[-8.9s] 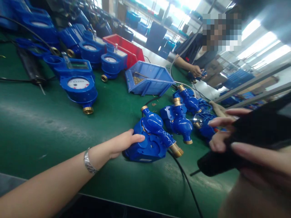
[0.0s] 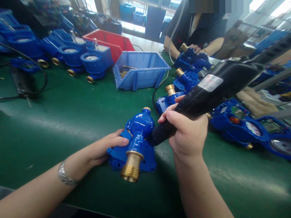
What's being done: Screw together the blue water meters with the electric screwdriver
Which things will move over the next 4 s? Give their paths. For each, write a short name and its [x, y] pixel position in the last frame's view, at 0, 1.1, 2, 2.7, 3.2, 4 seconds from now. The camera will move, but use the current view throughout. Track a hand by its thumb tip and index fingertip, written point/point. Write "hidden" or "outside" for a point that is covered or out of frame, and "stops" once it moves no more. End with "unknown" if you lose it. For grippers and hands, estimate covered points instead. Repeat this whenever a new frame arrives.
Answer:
blue water meter: [135, 142] [134, 144] [136, 145] [137, 150] [141, 152] [140, 156]
black electric screwdriver: [207, 94] [241, 163] [210, 159] hidden [216, 161] [214, 168]
left hand: [130, 141]/[138, 134] [126, 143]/[137, 135] [128, 143]/[136, 132] [130, 147]/[139, 139] [123, 159]/[123, 147] [161, 199]/[169, 170]

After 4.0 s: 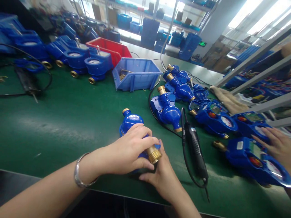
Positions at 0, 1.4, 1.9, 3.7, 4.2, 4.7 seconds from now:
blue water meter: [137, 138] [144, 155] [143, 153] [151, 159] stops
left hand: [153, 166]/[160, 147] [146, 146]/[146, 130] [148, 140]/[148, 126] [129, 186]/[131, 190] [132, 193]/[138, 199] [149, 177]/[157, 169]

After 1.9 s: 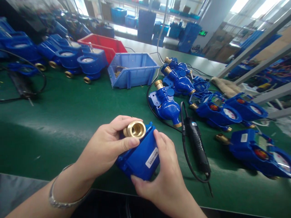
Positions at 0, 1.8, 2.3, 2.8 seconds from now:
blue water meter: [139, 151] [151, 157] stops
left hand: [142, 138]/[143, 123] [128, 185]/[129, 189] [131, 192]/[137, 197] [148, 175]/[156, 166]
right hand: [138, 171]/[156, 130] [166, 145]/[163, 138] unknown

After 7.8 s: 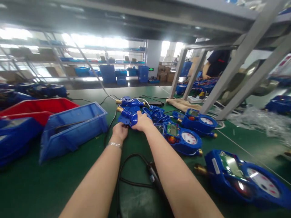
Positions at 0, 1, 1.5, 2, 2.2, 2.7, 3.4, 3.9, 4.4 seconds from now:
blue water meter: [131, 117] [122, 148] hidden hidden outside outside outside outside outside
small brass screws: hidden hidden [97, 148] [97, 148] [97, 148] [97, 148] [97, 148] [101, 147] [105, 145]
right hand: [131, 121]/[136, 114] [129, 179]/[132, 137] unknown

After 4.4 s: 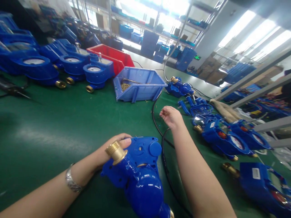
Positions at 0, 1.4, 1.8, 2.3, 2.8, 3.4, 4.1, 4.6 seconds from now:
small brass screws: [164, 113] [162, 135] [154, 140] [168, 135] [164, 132] [169, 151] [156, 162] hidden
right hand: [163, 104]/[161, 105] [164, 132]/[165, 132] [153, 140]/[156, 141] [170, 127]/[173, 130] [164, 129]/[163, 126] [170, 149]/[169, 149] [156, 161]/[158, 165] [163, 141]/[163, 141]

